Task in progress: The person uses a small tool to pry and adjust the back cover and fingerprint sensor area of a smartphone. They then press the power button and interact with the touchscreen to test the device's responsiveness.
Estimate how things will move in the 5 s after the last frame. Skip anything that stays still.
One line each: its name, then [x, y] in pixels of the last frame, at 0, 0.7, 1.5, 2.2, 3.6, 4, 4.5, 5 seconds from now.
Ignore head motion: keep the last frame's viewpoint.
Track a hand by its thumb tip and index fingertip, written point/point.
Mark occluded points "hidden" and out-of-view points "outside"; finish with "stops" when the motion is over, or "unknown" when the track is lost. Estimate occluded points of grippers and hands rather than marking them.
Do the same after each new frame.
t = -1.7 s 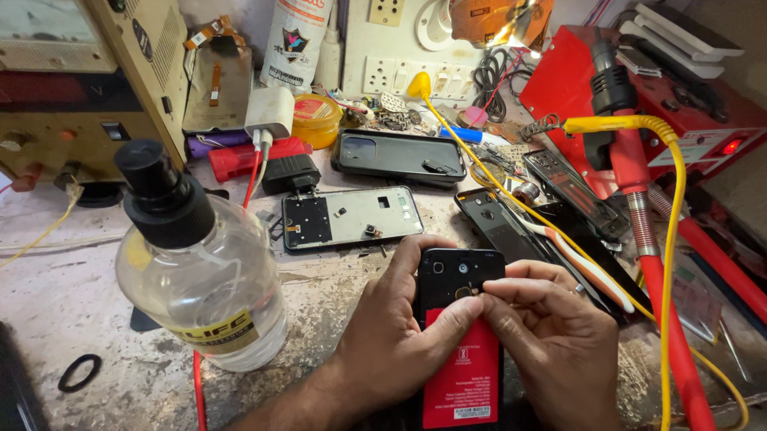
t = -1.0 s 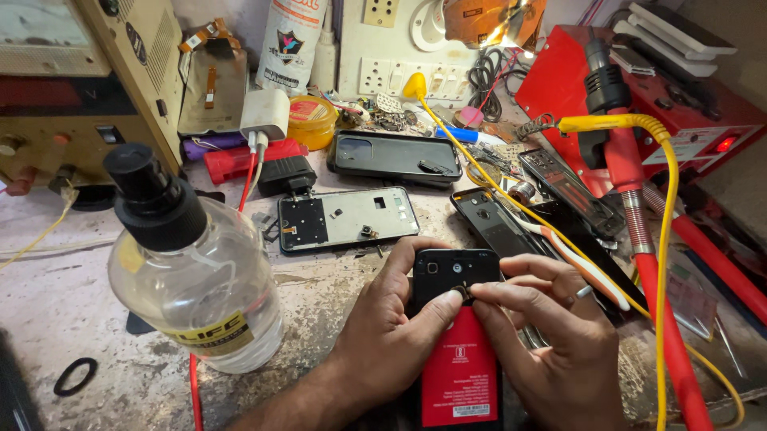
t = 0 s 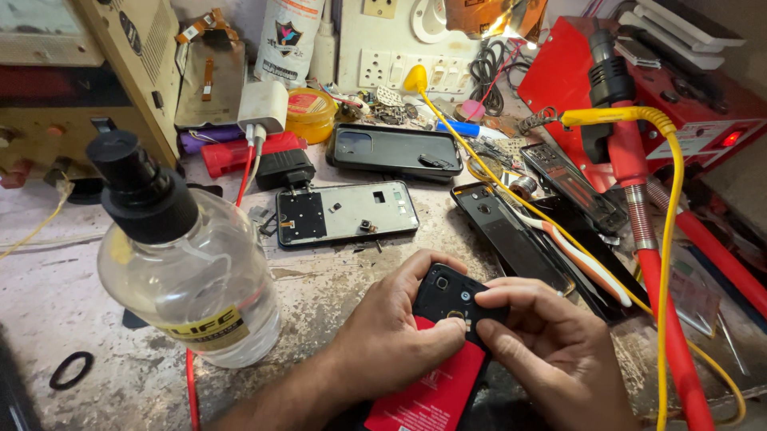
black smartphone with red battery: [434, 356] [448, 359] [457, 362] [460, 361] [485, 345] stops
left hand: [459, 328]/[466, 283] [463, 335]/[470, 278] [468, 338]/[479, 274] [472, 336]/[480, 268] [490, 343]/[494, 327] stops
right hand: [490, 336]/[485, 304] [487, 331]/[498, 289] [497, 339]/[505, 279] [500, 343]/[500, 282] [509, 340]/[533, 329] stops

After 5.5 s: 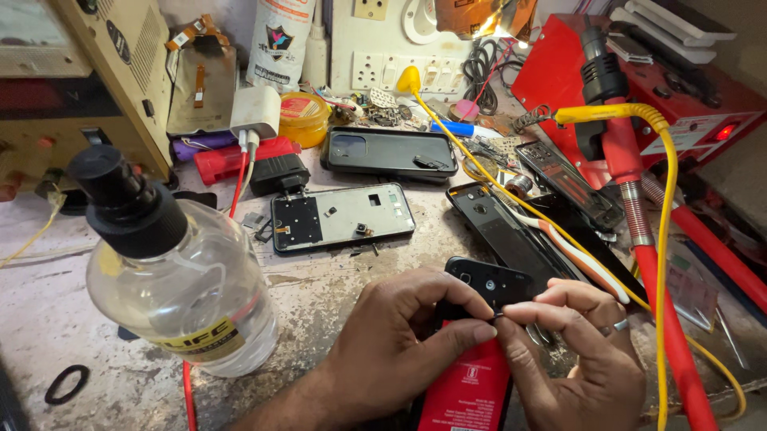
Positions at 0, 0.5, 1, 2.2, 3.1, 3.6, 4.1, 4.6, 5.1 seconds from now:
black smartphone with red battery: [473, 353] [471, 352] [474, 355] [481, 355] [464, 351] [448, 339] [436, 326] stops
detached black phone panel: [502, 235] [502, 235] [502, 235] [502, 235] [502, 235] [502, 235] [517, 234] [569, 204] [576, 196]
left hand: [483, 335]/[480, 322] [466, 317]/[461, 236] [471, 318]/[467, 266] [482, 327]/[477, 267] [467, 317]/[464, 259] [457, 301]/[449, 249] [442, 287]/[431, 233] [439, 286]/[432, 239] [439, 285]/[432, 240]
right hand: [502, 328]/[515, 309] [510, 323]/[521, 305] [489, 330]/[503, 310] [496, 332]/[511, 333] [507, 344]/[520, 320] [544, 320]/[556, 307] [523, 299]/[535, 288] [575, 253]/[584, 242] [545, 304]/[553, 283]

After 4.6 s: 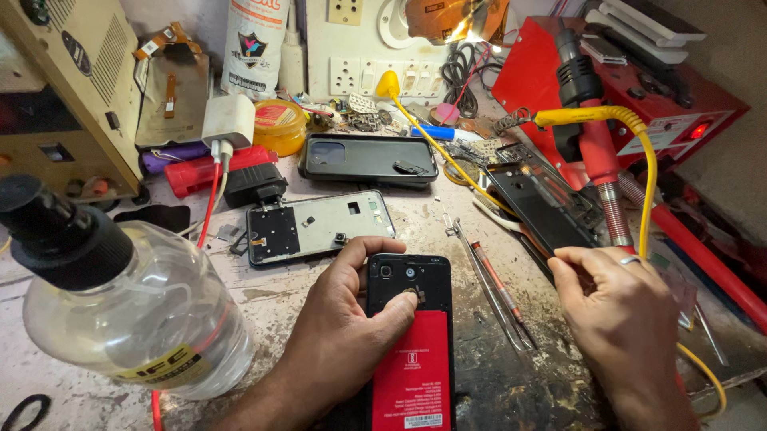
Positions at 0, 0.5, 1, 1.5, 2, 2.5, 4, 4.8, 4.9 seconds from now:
black smartphone with red battery: [410, 341] [410, 341] [410, 344] [411, 346] [416, 350] [417, 348] [417, 353] stops
white and orange toothbrush: [515, 225] [515, 225] [544, 241] [529, 254] stops
thin metal pry tool: hidden hidden hidden [535, 289] [659, 309] [533, 353] [506, 357] [500, 362] [499, 362]
left hand: [413, 301]/[406, 252] [413, 300]/[406, 253] [414, 303]/[407, 256] [417, 302]/[410, 257] [425, 304]/[419, 259] [422, 314]/[422, 263] [421, 324]/[421, 274] [430, 328]/[426, 272] [427, 334]/[425, 275]
right hand: [552, 259]/[561, 249] [524, 313]/[532, 291] [566, 282]/[570, 265] [537, 302]/[544, 295] [561, 302]/[564, 260] [479, 330]/[500, 324] [460, 332]/[477, 324] [457, 340]/[472, 328] [456, 344]/[474, 332]

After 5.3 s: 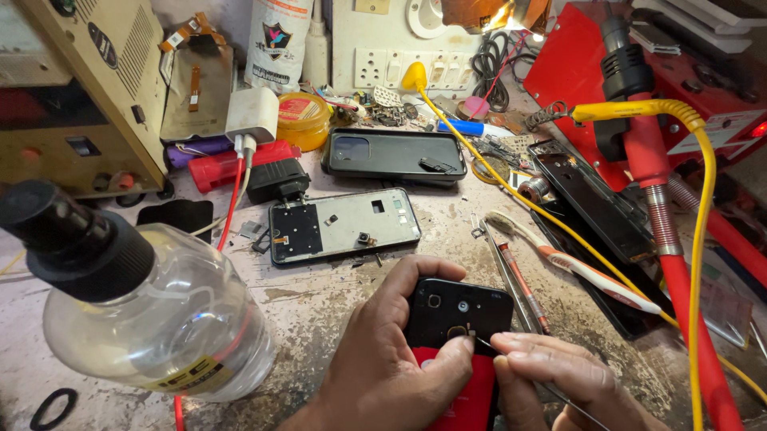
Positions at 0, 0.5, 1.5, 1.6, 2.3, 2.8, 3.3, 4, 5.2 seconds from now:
black smartphone with red battery: [454, 377] [457, 381] [456, 382] [457, 383] [454, 386] [460, 387] [459, 386] [462, 388] [464, 390]
thin metal pry tool: [548, 387] [555, 385] [559, 388] [561, 385] [554, 389] [563, 389] [570, 390] [572, 394] [567, 396]
left hand: [464, 347]/[459, 279] [468, 351]/[467, 283] [468, 352]/[467, 287] [467, 351]/[467, 288] [462, 352]/[463, 290] [468, 357]/[467, 291] stops
right hand: [501, 357]/[523, 353] [506, 356]/[518, 342] [507, 356]/[513, 345] [506, 360]/[510, 344] [503, 363]/[510, 348] [509, 360]/[517, 347] [517, 361]/[525, 351] [523, 365]/[537, 358] [519, 364]/[533, 359]

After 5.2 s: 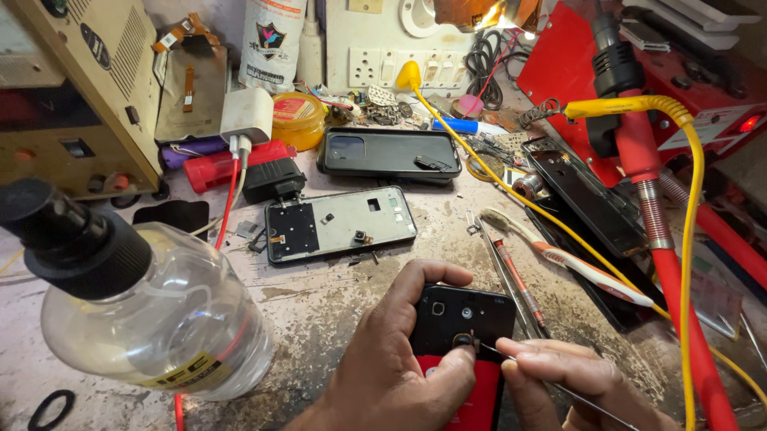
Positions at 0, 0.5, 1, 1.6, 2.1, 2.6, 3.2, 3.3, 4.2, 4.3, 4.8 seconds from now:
black smartphone with red battery: [459, 383] [458, 383] [459, 384] [461, 385] [459, 385] [456, 385] [458, 380] [459, 381] [475, 381] stops
thin metal pry tool: [561, 388] [555, 387] [548, 392] [504, 377] [492, 372] [491, 375] [544, 369] [554, 368] [570, 381] [570, 378] [561, 374]
left hand: [464, 353]/[465, 284] [466, 354]/[465, 284] [463, 352]/[462, 287] [467, 355]/[464, 287] [467, 353]/[466, 286] [465, 356]/[462, 286] [466, 349]/[463, 269] [470, 352]/[466, 266] [475, 356]/[479, 279] stops
right hand: [514, 357]/[527, 351] [503, 359]/[521, 356] [502, 363]/[526, 361] [490, 403]/[514, 385] [483, 401]/[492, 378] [481, 387]/[494, 382] [511, 361]/[486, 330] [500, 362]/[508, 347] [518, 413]/[514, 379] [512, 416]/[500, 382] [502, 408]/[502, 371]

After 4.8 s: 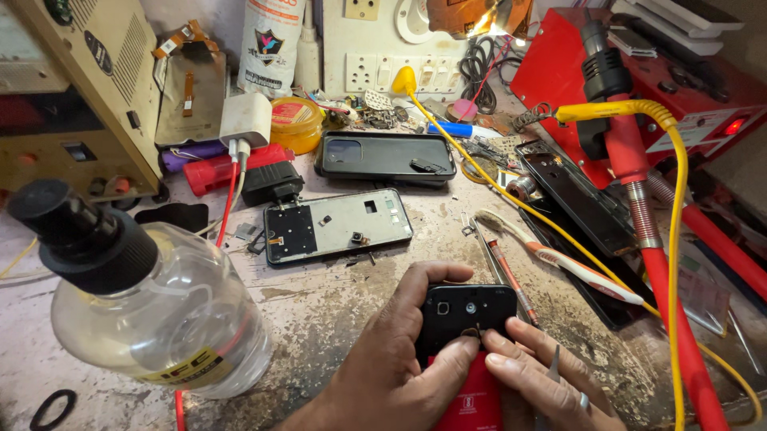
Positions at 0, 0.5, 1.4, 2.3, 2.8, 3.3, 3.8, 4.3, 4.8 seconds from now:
black smartphone with red battery: [467, 374] [469, 376] [473, 382] [475, 385] [474, 390] [481, 395] [481, 396] [477, 391] [469, 386]
thin metal pry tool: [554, 369] [572, 377] [589, 382] [590, 378] [585, 383] [588, 367] [574, 337] [569, 325] [569, 330]
left hand: [469, 346]/[471, 277] [469, 348]/[469, 273] [468, 357]/[478, 290] [466, 365]/[477, 296] [473, 373]/[476, 303] [476, 371]/[486, 307] [478, 373]/[489, 307] [467, 375]/[478, 299] [471, 371]/[475, 289]
right hand: [497, 403]/[497, 366] [498, 364]/[521, 360] [524, 376]/[565, 365] [517, 364]/[564, 341] [514, 367]/[556, 354] [515, 368]/[563, 335] [516, 367]/[546, 316] [505, 362]/[541, 318] [502, 352]/[538, 317]

